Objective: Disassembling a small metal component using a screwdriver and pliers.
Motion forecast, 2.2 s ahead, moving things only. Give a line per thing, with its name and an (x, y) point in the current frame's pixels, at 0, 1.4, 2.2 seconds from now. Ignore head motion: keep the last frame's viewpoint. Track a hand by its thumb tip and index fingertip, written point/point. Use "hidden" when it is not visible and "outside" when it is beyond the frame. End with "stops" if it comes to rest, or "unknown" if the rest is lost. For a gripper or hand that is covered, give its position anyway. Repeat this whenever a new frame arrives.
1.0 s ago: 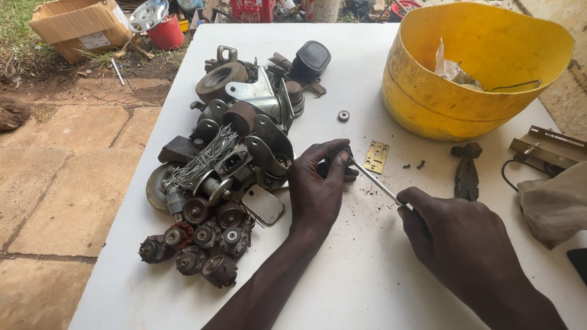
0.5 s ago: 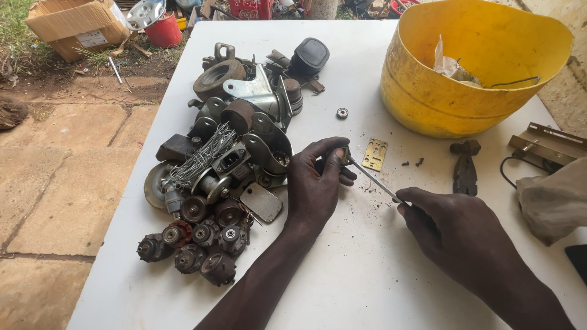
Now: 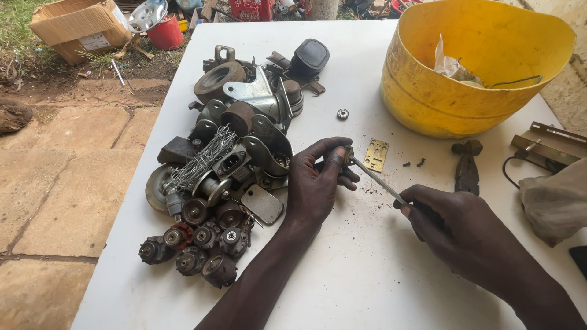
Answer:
screwdriver with black and orange handle: (415, 213) (430, 221) (430, 221)
small dark metal component: (343, 160) (370, 179) (373, 182)
left hand: (343, 148)/(353, 143) (363, 168)/(382, 155) (376, 184)/(389, 164)
right hand: (404, 212)/(400, 222) (397, 173)/(393, 174) (385, 180)/(385, 179)

